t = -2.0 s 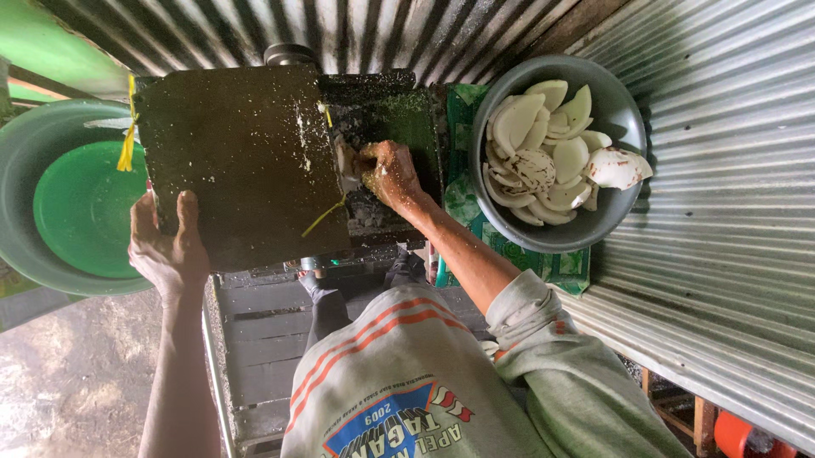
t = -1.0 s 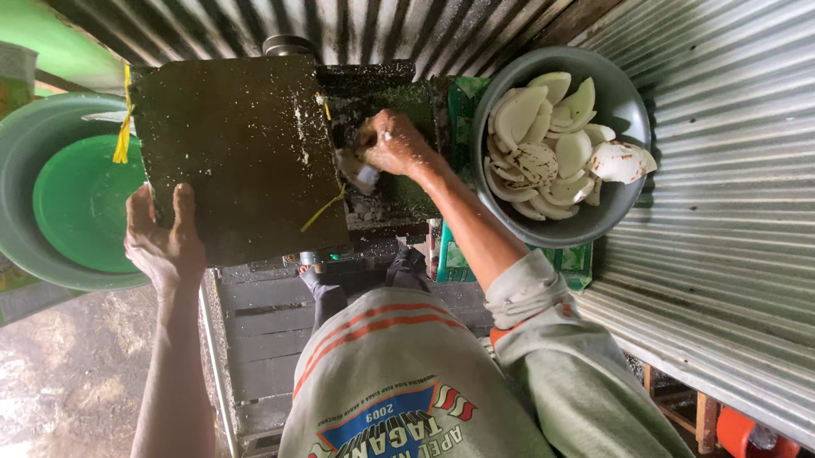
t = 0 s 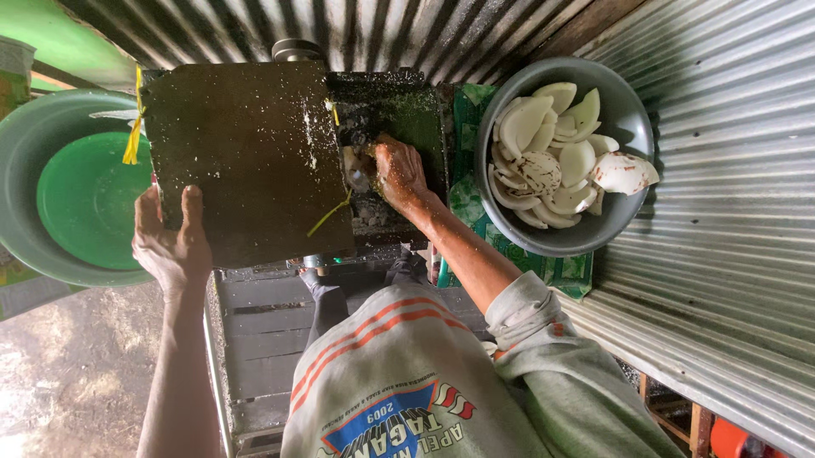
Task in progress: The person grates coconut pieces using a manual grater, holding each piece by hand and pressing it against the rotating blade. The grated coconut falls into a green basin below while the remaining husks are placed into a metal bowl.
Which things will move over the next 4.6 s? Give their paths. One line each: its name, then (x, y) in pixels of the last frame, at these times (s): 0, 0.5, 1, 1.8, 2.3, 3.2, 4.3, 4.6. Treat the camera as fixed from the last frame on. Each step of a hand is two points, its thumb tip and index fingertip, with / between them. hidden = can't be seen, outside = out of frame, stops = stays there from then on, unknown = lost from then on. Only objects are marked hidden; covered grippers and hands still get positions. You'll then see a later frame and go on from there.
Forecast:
large curved coconut piece with brown streaks: (525, 125) (525, 125) (525, 125) (525, 125) (525, 125) (530, 118) (390, 169) (374, 165)
left hand: (190, 189)/(158, 189) (188, 190)/(157, 189) (189, 191)/(156, 190) (190, 191)/(155, 190) (187, 188)/(158, 192) (164, 217)/(170, 205) (186, 191)/(157, 192) (186, 187)/(164, 193)
right hand: (381, 156)/(382, 161) (375, 156)/(367, 158) (370, 157)/(358, 160) (373, 136)/(364, 151) (373, 134)/(359, 149) (520, 133)/(521, 125) (404, 171)/(399, 128) (390, 179)/(386, 128)

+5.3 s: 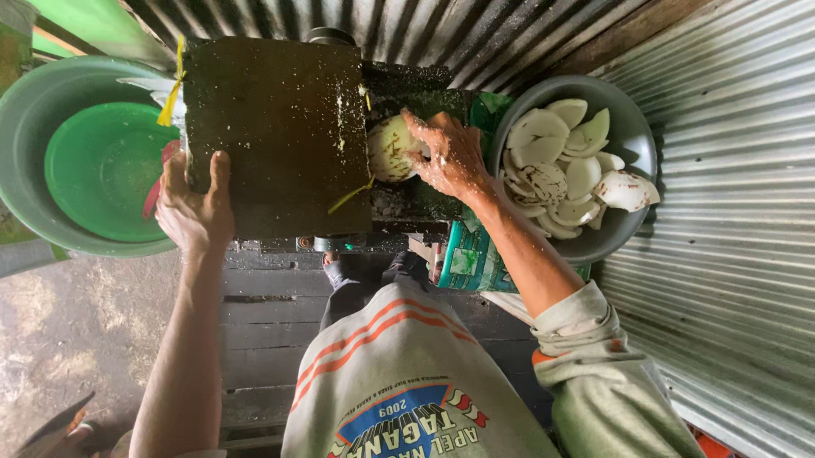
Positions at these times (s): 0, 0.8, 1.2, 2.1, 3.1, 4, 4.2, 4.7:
right hand: (410, 159)/(407, 113) (403, 153)/(402, 106) (404, 155)/(403, 113) (405, 150)/(410, 120) (406, 156)/(407, 116) (405, 162)/(408, 139) (401, 162)/(406, 132) (403, 153)/(403, 131)

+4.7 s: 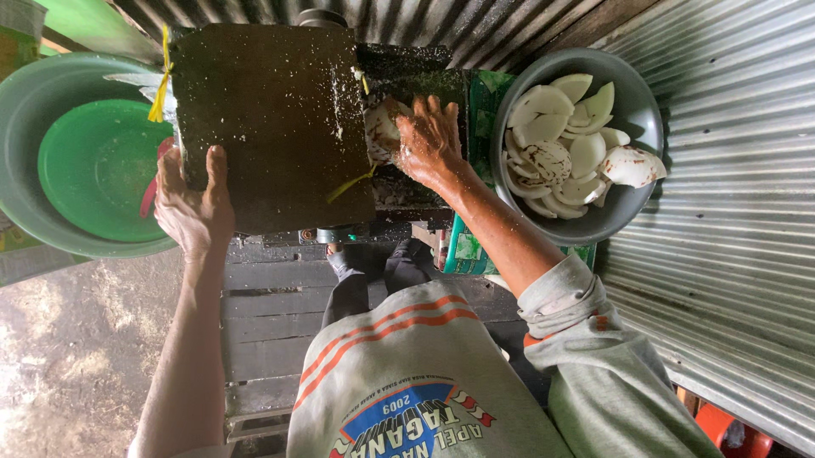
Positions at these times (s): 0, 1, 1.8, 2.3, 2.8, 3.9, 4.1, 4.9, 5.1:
left hand: (216, 146)/(175, 147) (214, 146)/(180, 143) (212, 146)/(176, 142) (219, 148)/(192, 148) (218, 147)/(187, 147) (212, 152)/(185, 151) (211, 152)/(188, 165) (212, 153)/(186, 159) (214, 149)/(176, 157)
right hand: (401, 138)/(399, 115) (411, 150)/(407, 127) (394, 139)/(400, 110) (391, 148)/(401, 118) (384, 152)/(398, 125) (398, 152)/(388, 124) (404, 145)/(388, 125) (403, 138)/(398, 108) (400, 125)/(391, 96)

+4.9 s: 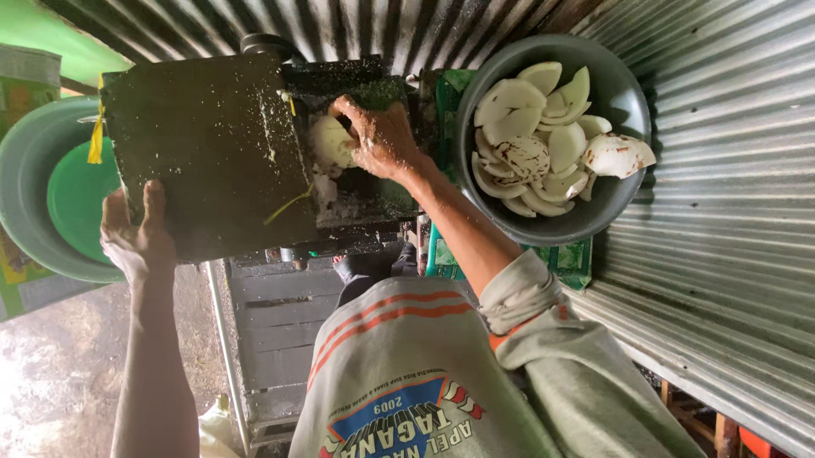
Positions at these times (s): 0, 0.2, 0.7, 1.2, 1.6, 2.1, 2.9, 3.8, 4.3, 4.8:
large curved coconut piece with brown streaks: (331, 141) (330, 140) (322, 135) (320, 134) (324, 126) (344, 187) (325, 182) (321, 167) (320, 160) (320, 160)
right hand: (352, 149)/(344, 119) (344, 137)/(329, 109) (350, 153)/(353, 148) (341, 140)/(345, 134) (344, 117)/(336, 90) (355, 194)/(357, 158) (343, 202)/(337, 156) (342, 180)/(336, 139) (346, 167)/(335, 130) (347, 164)/(338, 130)

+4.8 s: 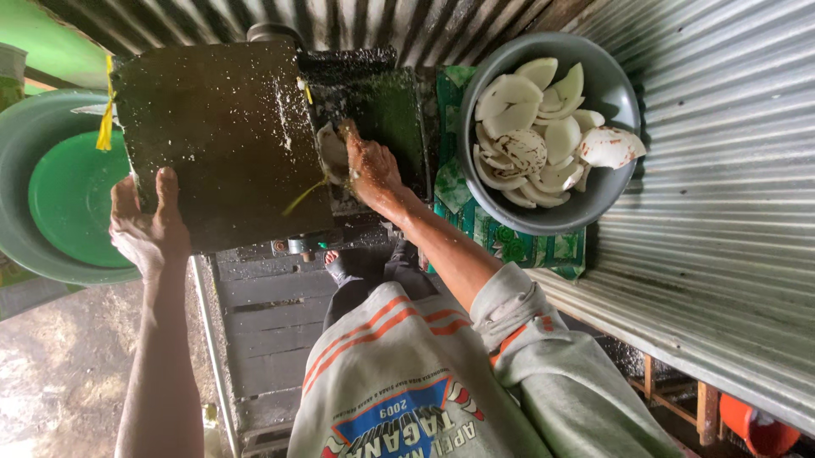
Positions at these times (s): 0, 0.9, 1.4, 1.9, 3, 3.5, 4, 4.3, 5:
left hand: (169, 172)/(144, 187) (162, 175)/(133, 177) (164, 174)/(133, 177) (161, 177)/(125, 177) (166, 182)/(134, 188) (164, 180)/(135, 188) (166, 181)/(145, 187) stops
right hand: (361, 154)/(352, 120) (360, 133)/(359, 139) (361, 132)/(347, 99) (362, 154)/(361, 141) (362, 134)/(369, 137) (351, 124)/(354, 104) (356, 129)/(356, 146) (352, 147)/(347, 136) (361, 143)/(354, 137)

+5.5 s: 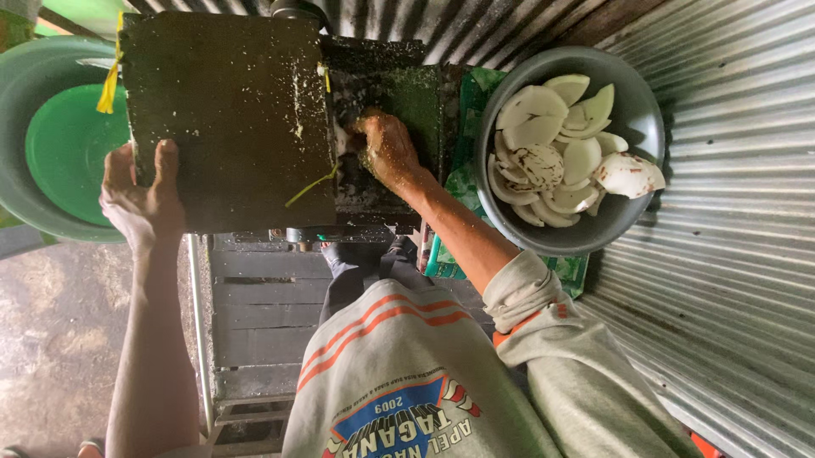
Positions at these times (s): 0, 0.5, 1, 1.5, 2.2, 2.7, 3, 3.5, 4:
curved coconut piece with brown specks: (531, 109) (531, 109) (531, 109) (531, 109) (535, 129) (527, 168) (533, 163) (376, 153) (355, 157)
left hand: (165, 148)/(137, 154) (169, 148)/(139, 152) (101, 159)/(118, 143) (164, 154)/(174, 149) (181, 153)/(184, 150) (170, 151)/(164, 148) (146, 145)/(117, 144) (153, 147)/(127, 151) (143, 152)/(122, 148)
right hand: (369, 123)/(364, 129) (364, 130)/(373, 140) (362, 120)/(367, 145) (549, 115)/(548, 107) (576, 123)/(579, 110) (563, 170)/(573, 148) (572, 186)/(573, 157) (391, 161)/(384, 131) (365, 175)/(356, 137)

